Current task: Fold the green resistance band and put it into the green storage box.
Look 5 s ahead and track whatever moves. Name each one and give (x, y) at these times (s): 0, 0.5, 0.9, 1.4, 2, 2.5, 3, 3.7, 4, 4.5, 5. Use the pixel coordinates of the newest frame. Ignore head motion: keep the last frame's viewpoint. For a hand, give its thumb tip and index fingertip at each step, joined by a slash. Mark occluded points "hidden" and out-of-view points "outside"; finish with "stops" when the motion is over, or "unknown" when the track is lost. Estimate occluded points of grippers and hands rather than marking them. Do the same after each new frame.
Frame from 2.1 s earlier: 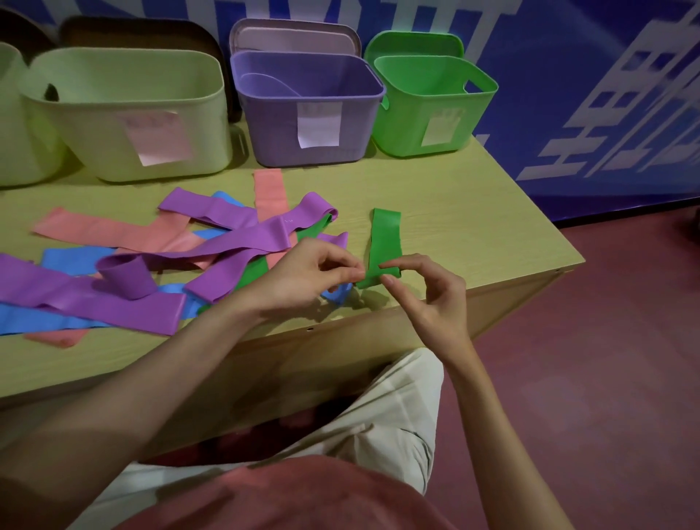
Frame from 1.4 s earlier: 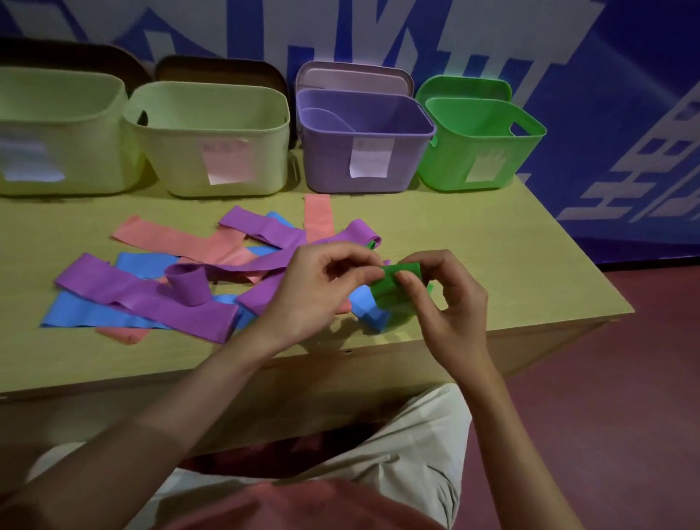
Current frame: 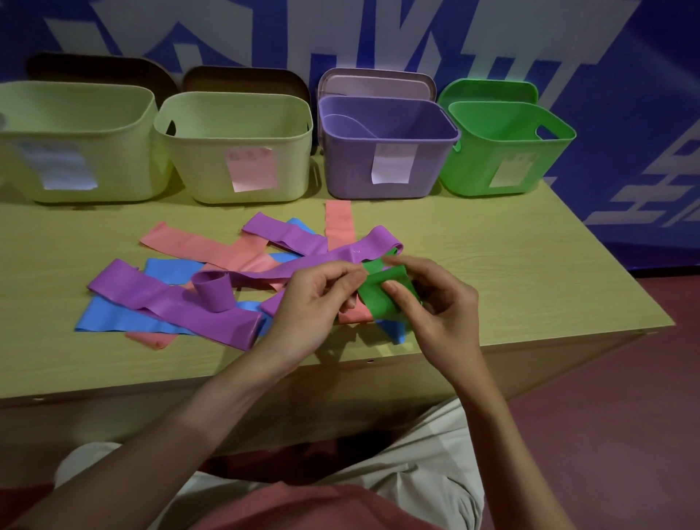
green resistance band: (384, 291) (390, 293) (387, 288) (386, 286) (387, 285) (382, 286) (382, 289) (389, 291) (394, 290) (397, 312) (395, 312)
left hand: (362, 269)/(374, 283) (373, 278)/(383, 281) (365, 264)/(371, 296) (371, 263)/(373, 292) (370, 261)/(371, 294) (364, 260)/(363, 295) (370, 270)/(366, 292) (370, 256)/(372, 297) (379, 272)/(376, 293) (364, 260)/(369, 297) (376, 266)/(370, 297)
right hand: (385, 283)/(386, 259) (387, 280)/(392, 278) (388, 280)/(389, 266) (387, 279)/(389, 268) (394, 274)/(395, 279) (388, 278)/(389, 259) (386, 276)/(383, 273) (396, 277)/(395, 281) (397, 275)/(398, 283) (394, 280)/(390, 274) (388, 279)/(391, 278)

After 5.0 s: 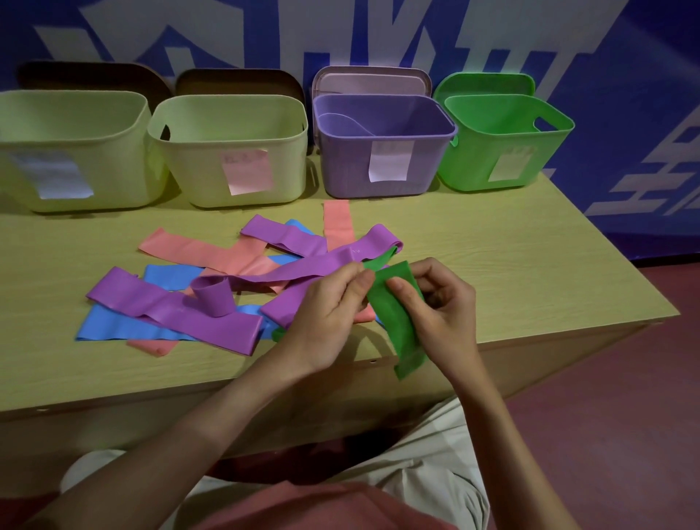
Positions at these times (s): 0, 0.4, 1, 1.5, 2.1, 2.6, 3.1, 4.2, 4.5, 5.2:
green resistance band: (396, 313) (399, 314) (404, 312) (399, 313) (391, 311) (388, 301) (392, 299) (392, 297) (379, 289) (342, 252)
left hand: (376, 266)/(370, 298) (369, 265)/(361, 294) (382, 286)/(375, 304) (375, 270)/(363, 306) (363, 281)/(370, 307) (362, 262)/(355, 304) (366, 278)/(363, 300) (369, 283)/(372, 287) (354, 275)/(359, 295) (332, 262)/(331, 255)
right hand: (388, 278)/(391, 278) (395, 286)/(391, 261) (397, 285)/(403, 289) (390, 289)/(395, 280) (379, 290)/(386, 262) (382, 281)/(387, 283) (380, 279)/(392, 276) (385, 286)/(397, 271) (385, 292)/(389, 258) (343, 253)/(342, 243)

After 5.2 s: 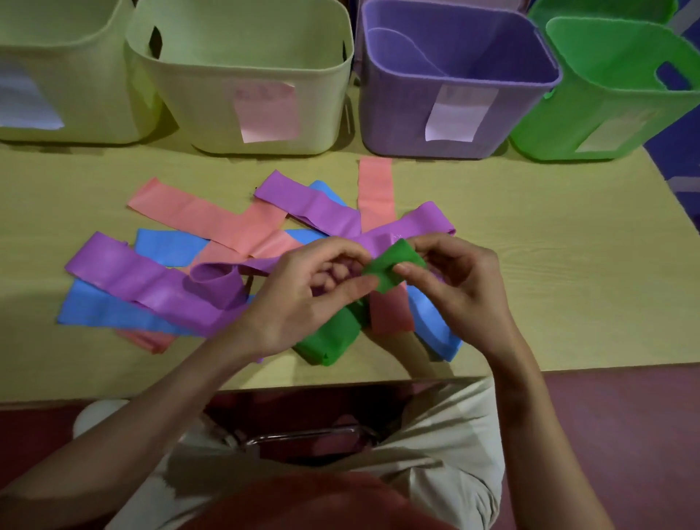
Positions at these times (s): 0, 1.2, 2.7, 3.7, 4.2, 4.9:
green resistance band: (392, 264) outside (669, 28) (585, 116) (589, 116) (585, 110)
left hand: (377, 280)/(376, 267) (461, 29)/(441, 20) (661, 39)/(644, 28) (585, 116)/(579, 103) (595, 117)/(582, 105) (623, 28)/(629, 20)
right hand: (391, 264)/(392, 251) (500, 21)/(507, 1) outside (687, 83)/(655, 107) (689, 81)/(657, 108) outside/(689, 41)

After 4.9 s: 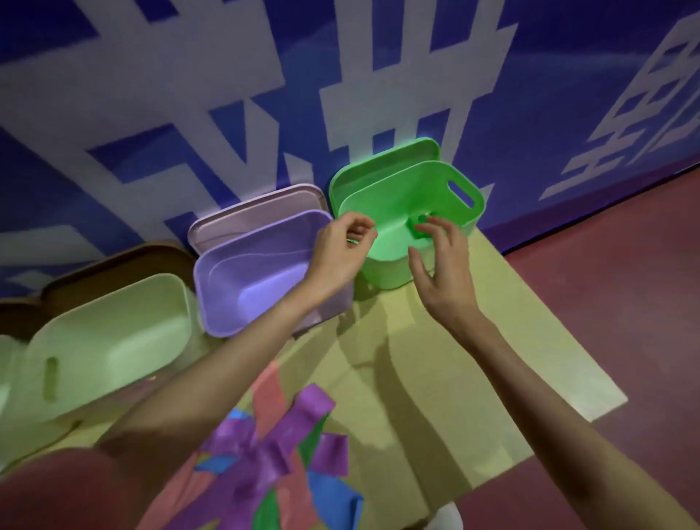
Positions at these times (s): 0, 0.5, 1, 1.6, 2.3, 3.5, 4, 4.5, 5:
green resistance band: (287, 481) (287, 481) outside (270, 424) (208, 324) (369, 324) (376, 349) (385, 347) (411, 362)
left hand: (370, 236)/(371, 230) (251, 431)/(254, 424) (202, 501)/(204, 492) outside outside/(145, 490) (313, 485)/(347, 469) (314, 502)/(308, 489) (342, 502)/(345, 499) outside
right hand: (411, 250)/(415, 234) (316, 453)/(309, 454) outside outside (132, 453)/(118, 477) (373, 415)/(389, 486) (430, 340)/(431, 348) (423, 325)/(427, 331) (415, 309)/(421, 311)

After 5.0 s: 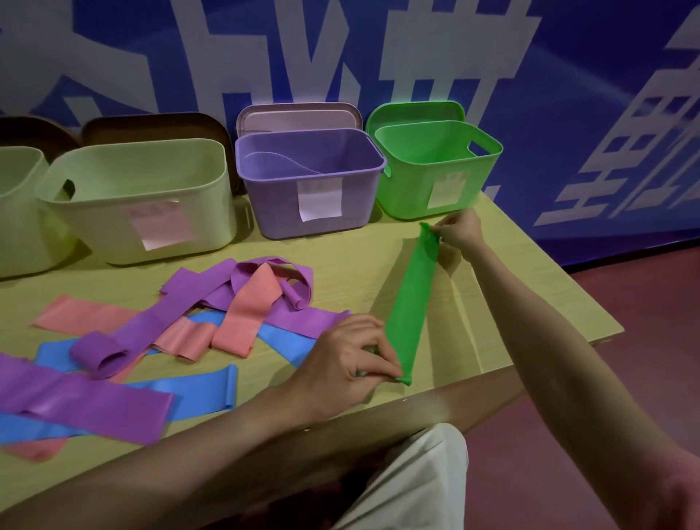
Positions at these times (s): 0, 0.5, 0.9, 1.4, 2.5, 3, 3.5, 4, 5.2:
green resistance band: (412, 303) (398, 291) (400, 289) (395, 297) (396, 292) (391, 296) stops
left hand: (400, 363)/(402, 365) (397, 351)/(398, 349) (404, 352)/(407, 345) (401, 360)/(405, 355) (403, 355)/(408, 347) (402, 362)/(407, 349) (396, 365)/(400, 352) (392, 365)/(392, 358) (387, 356)/(389, 348)
right hand: (430, 228)/(437, 228) (412, 221)/(412, 224) (407, 222)/(415, 221) (401, 265)/(397, 258) (398, 220)/(399, 224) (408, 228)/(407, 220) (425, 358)/(416, 350) (404, 373)/(407, 364) (408, 365)/(408, 361)

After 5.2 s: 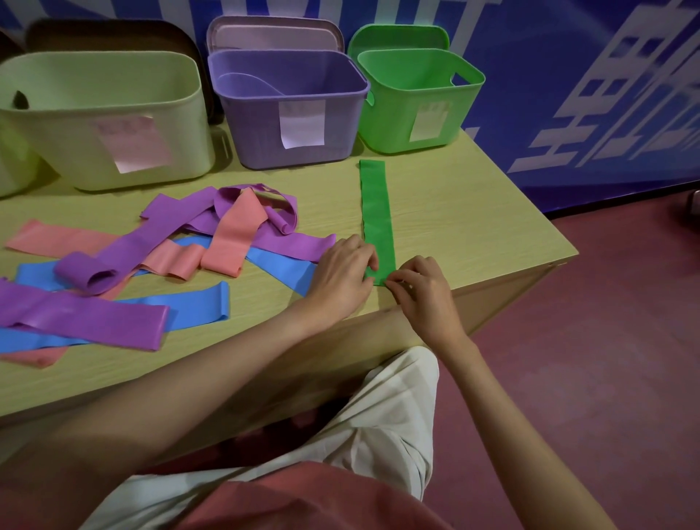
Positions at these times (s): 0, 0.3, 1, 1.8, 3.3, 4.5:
green resistance band: (377, 222) (377, 221) (377, 220) (376, 216) (366, 233) (340, 244)
left hand: (371, 273)/(373, 266) (379, 277)/(373, 275) (373, 264)/(372, 257) (374, 261)/(373, 261) (357, 255)/(362, 254) (321, 228)/(333, 229)
right hand: (390, 283)/(390, 279) (390, 283)/(391, 279) (390, 276)/(399, 264) (388, 272)/(388, 271) (377, 260)/(376, 254) (336, 239)/(344, 228)

